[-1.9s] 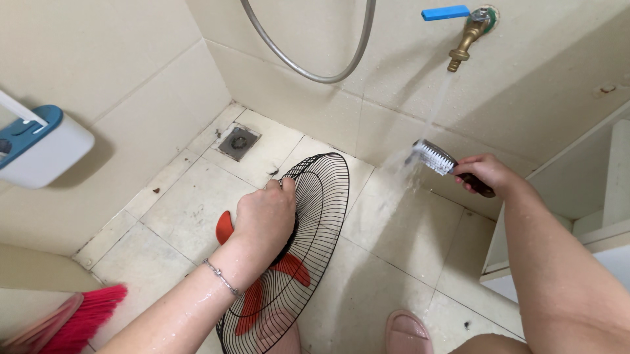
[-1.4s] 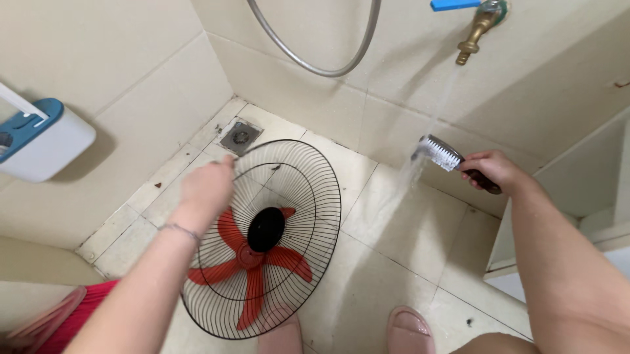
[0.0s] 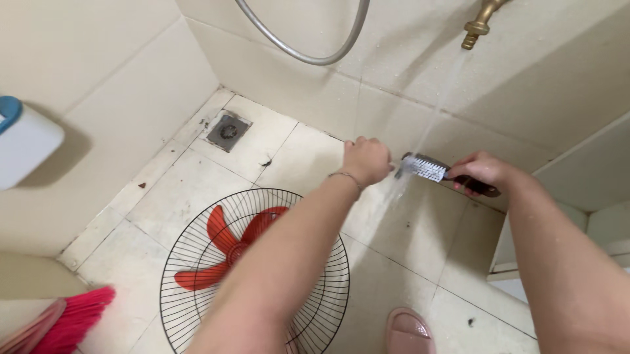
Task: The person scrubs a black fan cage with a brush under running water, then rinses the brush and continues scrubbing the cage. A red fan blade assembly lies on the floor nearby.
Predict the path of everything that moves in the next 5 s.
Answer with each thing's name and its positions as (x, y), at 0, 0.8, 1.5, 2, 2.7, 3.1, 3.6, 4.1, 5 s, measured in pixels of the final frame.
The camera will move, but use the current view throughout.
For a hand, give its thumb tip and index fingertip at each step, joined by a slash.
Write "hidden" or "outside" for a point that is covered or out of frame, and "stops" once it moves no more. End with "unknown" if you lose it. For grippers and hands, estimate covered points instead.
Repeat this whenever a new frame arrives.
black wire fan cage: (254, 280) (254, 280) (254, 280) (254, 280) (257, 273) (274, 261) (359, 230) (384, 227) (397, 238)
dark-handled scrub brush with white bristles: (445, 173) (443, 174) (477, 163) (446, 171) (422, 166) (408, 154) (429, 170) (371, 207) (363, 181)
left hand: (389, 171)/(382, 165) (390, 174)/(396, 173) (375, 182)/(375, 182) (402, 178)/(396, 172) (185, 280)/(170, 278) (191, 285)/(201, 271) (265, 245)/(264, 230) (295, 250)/(287, 216) (291, 252)/(292, 219)
right hand: (448, 175)/(446, 178) (448, 175)/(445, 178) (480, 170)/(488, 174) (452, 174)/(461, 176) (421, 170)/(433, 176) (411, 158)/(415, 163) (446, 177)/(440, 167) (399, 221)/(376, 204) (372, 201)/(358, 181)

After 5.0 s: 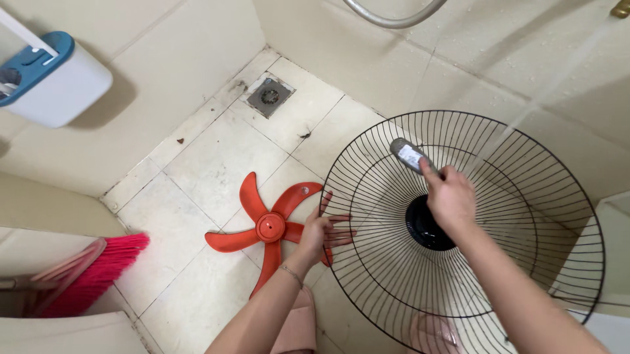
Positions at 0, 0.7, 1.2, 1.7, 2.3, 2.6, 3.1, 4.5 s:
black wire fan cage: (445, 228) (446, 238) (413, 219) (416, 216) (402, 178) (398, 177) (401, 193) (402, 228)
dark-handled scrub brush with white bristles: (417, 162) (449, 160) (475, 174) (462, 177) (442, 180) (438, 177) (475, 183) (420, 186)
left hand: (329, 227)/(330, 193) (325, 231)/(327, 197) (312, 223)/(309, 191) (316, 222)/(311, 189) (311, 216)/(297, 185) (306, 217)/(297, 190) (309, 222)/(297, 190) (309, 226)/(312, 196)
right hand: (424, 185)/(411, 161) (452, 175)/(442, 160) (484, 194)/(477, 175) (468, 208)/(464, 186) (457, 212)/(455, 183) (455, 211)/(453, 179) (468, 209)/(471, 180) (445, 211)/(424, 190)

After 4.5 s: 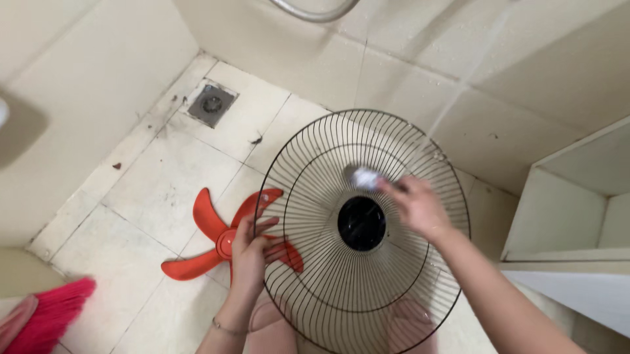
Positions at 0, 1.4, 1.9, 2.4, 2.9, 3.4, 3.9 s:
black wire fan cage: (361, 228) (348, 166) (426, 179) (435, 197) (407, 220) (432, 192) (408, 191)
dark-handled scrub brush with white bristles: (374, 181) (487, 166) (588, 94) (534, 159) (578, 183) (585, 130) (509, 105)
left hand: (264, 243)/(265, 210) (251, 197)/(253, 159) (480, 102)/(507, 102) (470, 101)/(391, 71) (458, 138)/(443, 117) (481, 95)/(482, 85) (401, 115)/(395, 98)
right hand: (401, 202)/(379, 185) (482, 191)/(502, 160) (583, 115)/(596, 90) (511, 197)/(514, 189) (547, 193)/(523, 190) (562, 124)/(543, 132) (487, 110)/(472, 106)

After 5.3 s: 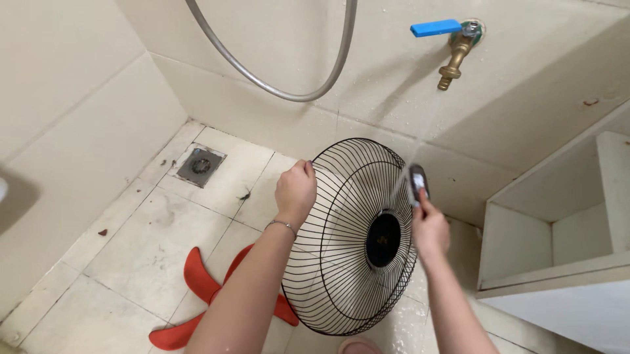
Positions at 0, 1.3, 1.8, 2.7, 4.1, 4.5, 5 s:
black wire fan cage: (356, 237) (341, 238) (332, 244) (320, 245) (314, 234) (315, 252) (327, 252)
dark-handled scrub brush with white bristles: (419, 190) (372, 217) (399, 234) (399, 258) (329, 219) (358, 209) (374, 183)
left hand: (310, 161)/(309, 172) (276, 174)/(278, 187) (262, 183)/(263, 196) (247, 186)/(247, 197) (237, 193)/(240, 204) (245, 197)/(248, 206) (263, 190)/(264, 204)
right hand: (413, 203)/(417, 185) (379, 241)/(378, 224) (395, 248)/(398, 234) (400, 275)/(401, 260) (344, 241)/(334, 224) (371, 232)/(363, 215) (379, 200)/(380, 185)

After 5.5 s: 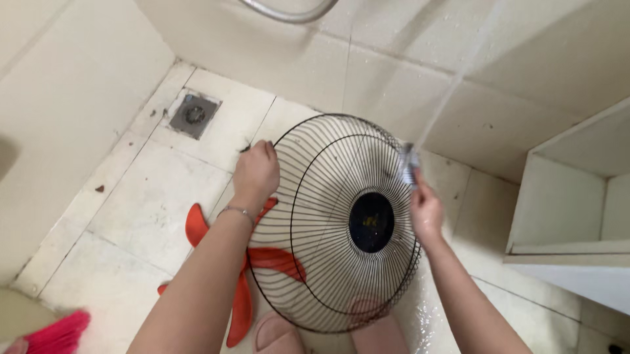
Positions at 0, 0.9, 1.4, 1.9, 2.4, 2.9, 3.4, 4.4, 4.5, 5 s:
black wire fan cage: (342, 223) (365, 173) (347, 160) (346, 167) (372, 159) (388, 174) (375, 176) (339, 187) (337, 191) (338, 201)
dark-handled scrub brush with white bristles: (411, 169) (469, 180) (435, 136) (439, 141) (491, 84) (412, 95) (402, 96) (398, 173) (391, 170) (384, 166)
left hand: (270, 142)/(271, 156) (266, 142)/(264, 149) (275, 171)/(259, 172) (318, 230)/(301, 226) (264, 185)/(275, 209) (343, 140)/(325, 125) (328, 125)/(311, 133) (257, 150)/(256, 160) (257, 150)/(255, 161) (256, 158)/(254, 170)
right hand: (416, 189)/(419, 168) (454, 190)/(459, 183) (424, 129)/(425, 140) (436, 136)/(432, 156) (458, 105)/(461, 106) (399, 127)/(415, 123) (404, 130)/(407, 98) (399, 200)/(401, 182) (394, 191)/(395, 170) (392, 186)/(387, 167)

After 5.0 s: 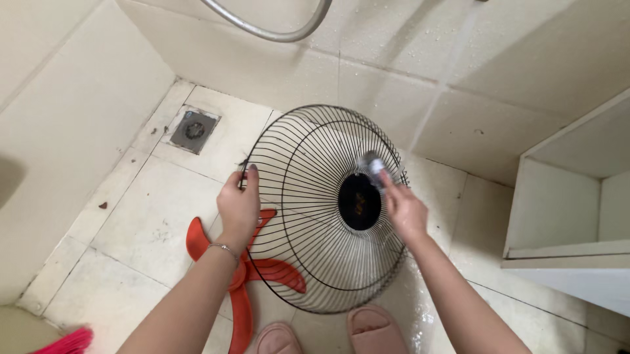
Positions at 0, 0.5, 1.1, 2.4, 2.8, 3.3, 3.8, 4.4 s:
black wire fan cage: (333, 207) (311, 185) (296, 191) (329, 215) (332, 212) (333, 212) (347, 213) (327, 218)
dark-handled scrub brush with white bristles: (378, 173) (379, 218) (381, 198) (386, 206) (358, 215) (417, 253) (437, 235) (379, 216)
left hand: (253, 168)/(252, 180) (230, 183)/(231, 205) (255, 235)/(219, 236) (292, 263)/(272, 265) (298, 268)/(279, 271) (294, 265)/(290, 278) (244, 252)/(255, 260) (263, 248)/(265, 253)
right hand: (387, 193)/(382, 175) (388, 239)/(388, 215) (379, 212)/(384, 196) (393, 228)/(392, 219) (371, 238)/(366, 216) (431, 249)/(418, 253) (448, 228)/(439, 248) (392, 248)/(392, 238)

